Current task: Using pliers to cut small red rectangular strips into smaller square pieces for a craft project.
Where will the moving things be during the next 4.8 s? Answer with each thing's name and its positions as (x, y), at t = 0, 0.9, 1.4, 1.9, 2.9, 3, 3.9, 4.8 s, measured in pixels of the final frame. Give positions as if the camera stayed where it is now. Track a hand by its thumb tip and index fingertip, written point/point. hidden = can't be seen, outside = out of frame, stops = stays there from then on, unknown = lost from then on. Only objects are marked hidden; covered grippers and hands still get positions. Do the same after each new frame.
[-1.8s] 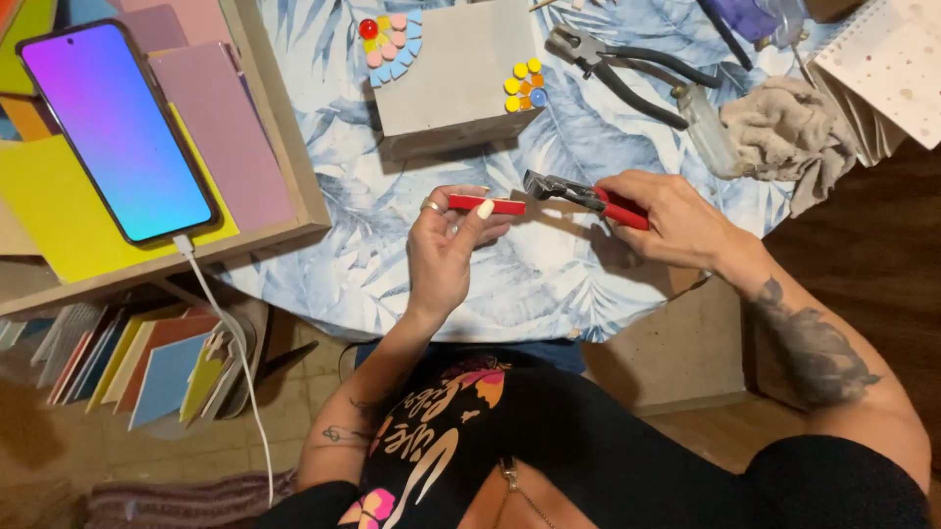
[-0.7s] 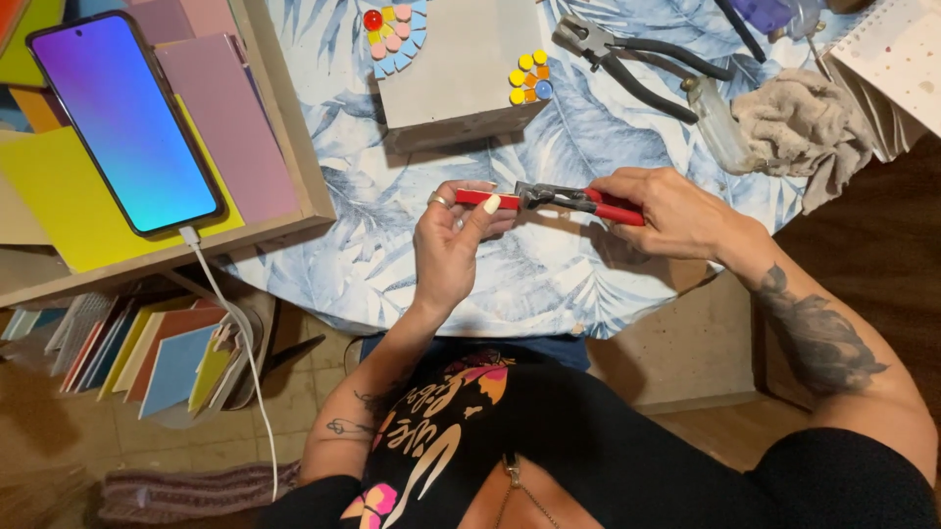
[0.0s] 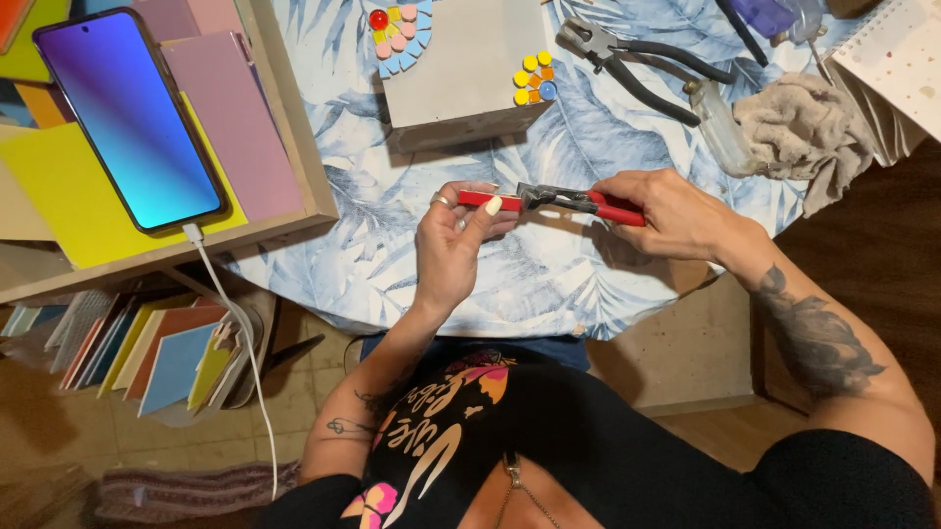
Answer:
red-handled tile nippers: (576, 200) (572, 196) (567, 193) (567, 186) (565, 194) (565, 195) (566, 196) (567, 182)
left hand: (493, 204)/(493, 190) (480, 200)/(486, 190) (474, 200)/(483, 189) (476, 200)/(483, 190) (486, 202)/(490, 192) (486, 202)/(490, 192) (469, 201)/(487, 195) (464, 198)/(487, 191)
right hand: (614, 224)/(590, 197) (612, 218)/(586, 195) (602, 212)/(584, 188) (601, 214)/(579, 179) (604, 219)/(578, 186) (604, 220)/(578, 186) (599, 216)/(578, 190) (601, 207)/(583, 179)

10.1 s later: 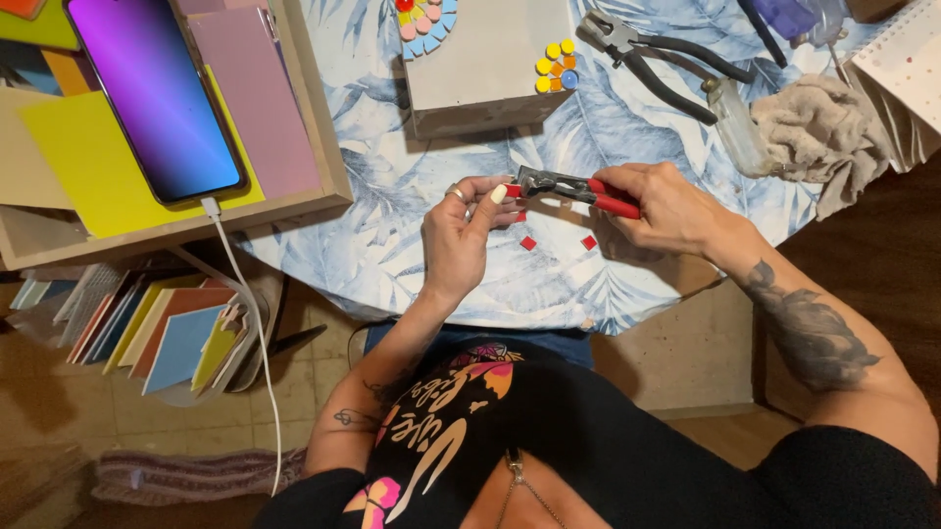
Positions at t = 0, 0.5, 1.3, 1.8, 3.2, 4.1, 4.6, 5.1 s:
red-handled tile nippers: (579, 190) (583, 173) (575, 187) (575, 188) (572, 188) (572, 190) (570, 190) (596, 170)
left hand: (495, 190)/(507, 182) (494, 190)/(504, 177) (501, 195)/(505, 187) (502, 193)/(506, 185) (491, 193)/(503, 183) (493, 195)/(504, 185) (492, 196)/(503, 186) (480, 195)/(487, 183)
right hand: (610, 213)/(590, 186) (608, 205)/(594, 170) (607, 218)/(585, 179) (607, 217)/(584, 182) (605, 216)/(583, 182) (602, 213)/(579, 187) (602, 212)/(580, 185) (613, 203)/(603, 168)

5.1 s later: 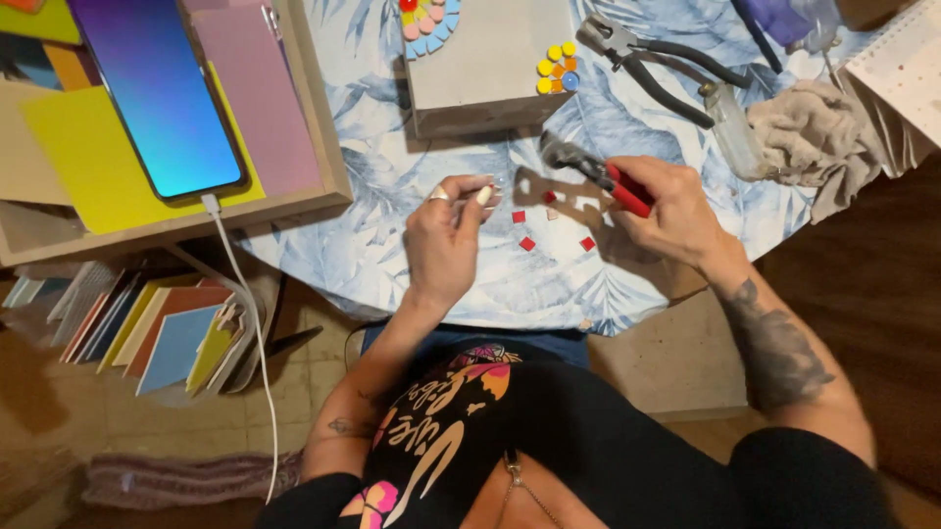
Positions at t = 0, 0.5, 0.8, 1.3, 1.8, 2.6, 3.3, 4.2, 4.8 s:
red-handled tile nippers: (595, 172) (717, 165) (709, 152) (684, 160) (662, 161) (663, 167) (662, 170) (663, 198) (662, 201)
small red square tile: (519, 216) (519, 216) (519, 216) (519, 216) (519, 216) (519, 216) hidden (611, 170) (614, 174)
left hand: (481, 194)/(488, 183) (399, 167)/(404, 156) (446, 186)/(445, 166) (498, 226)/(497, 208) (479, 226)/(433, 181) (521, 228)/(490, 174) (522, 218)/(522, 216) (611, 167)/(618, 157) (616, 170)/(620, 158)
right hand: (612, 205)/(603, 170) (663, 205)/(653, 184) (660, 199)/(649, 178) (641, 203)/(637, 179) (628, 208)/(628, 180) (630, 208)/(631, 182) (632, 211)/(629, 188) (680, 229)/(678, 194) (682, 238)/(677, 191)

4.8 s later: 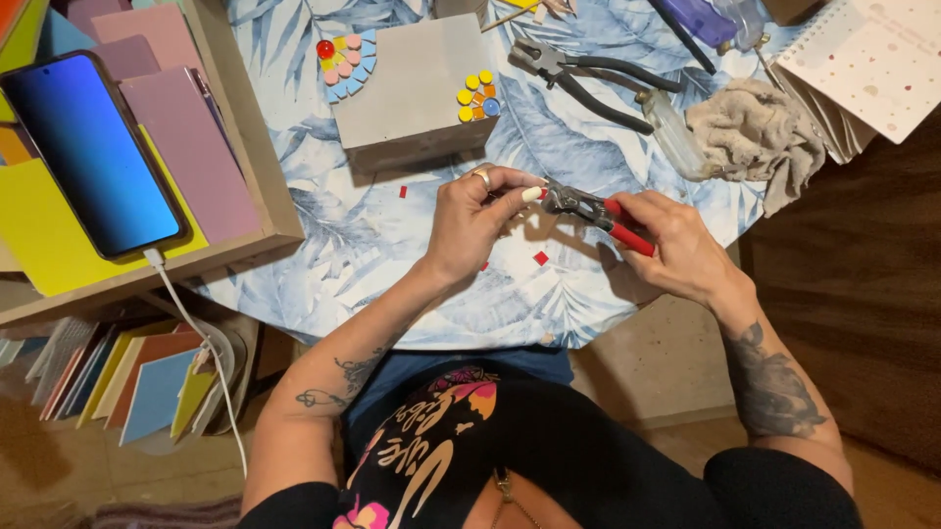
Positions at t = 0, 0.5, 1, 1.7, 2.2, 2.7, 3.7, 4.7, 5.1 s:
red-handled tile nippers: (597, 213) (602, 215) (594, 210) (588, 208) (589, 213) (590, 215) (588, 213) (582, 168) (592, 174)
small red square tile: (543, 193) (543, 192) (537, 193) (528, 190) (529, 193) (531, 197) (522, 193) (530, 207) (522, 201)
left hand: (535, 191)/(538, 179) (523, 180)/(531, 193) (528, 188)/(528, 203) (514, 182)/(515, 206) (517, 187)/(518, 208) (517, 189)/(521, 210) (508, 187)/(514, 209) (519, 191)/(516, 235) (515, 193)/(509, 220)
right hand: (621, 248)/(610, 203) (624, 245)/(612, 209) (617, 245)/(607, 202) (609, 247)/(599, 201) (613, 247)/(599, 207) (611, 247)/(599, 211) (610, 243)/(597, 215) (534, 212)/(552, 191) (591, 207)/(585, 179)

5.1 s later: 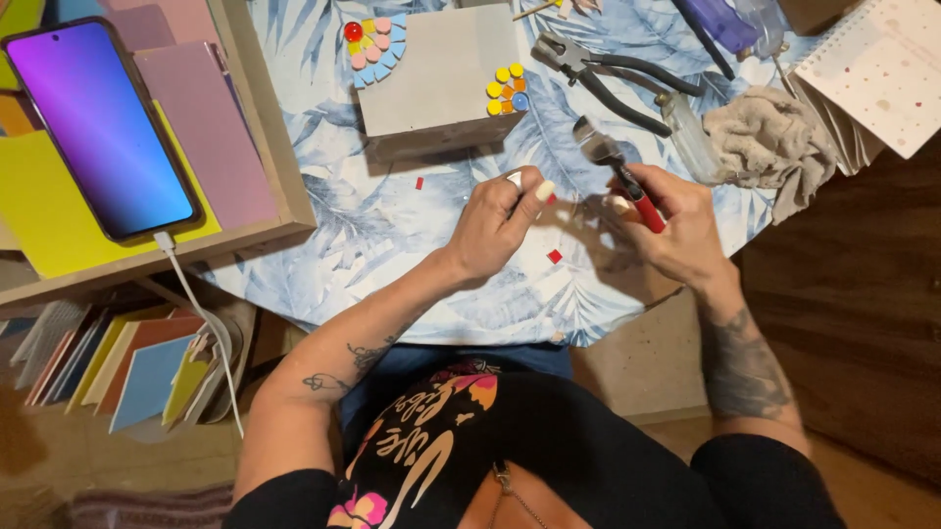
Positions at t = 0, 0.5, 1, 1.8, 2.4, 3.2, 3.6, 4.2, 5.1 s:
red-handled tile nippers: (620, 173) (609, 207) (601, 208) (606, 212) (604, 217) (603, 221) (605, 220) (603, 218) (630, 178)
left hand: (545, 190)/(535, 217) (540, 179)/(537, 208) (540, 185)/(530, 209) (538, 184)/(534, 211) (539, 191)/(533, 216) (540, 194)/(536, 219) (539, 194)/(535, 219) (537, 195)/(530, 218) (549, 212)/(546, 211)
right hand: (616, 207)/(613, 179) (632, 237)/(620, 197) (624, 241)/(612, 198) (625, 246)/(614, 205) (627, 250)/(614, 216) (625, 254)/(613, 222) (625, 248)/(613, 214) (622, 253)/(612, 207) (601, 223)/(600, 199)

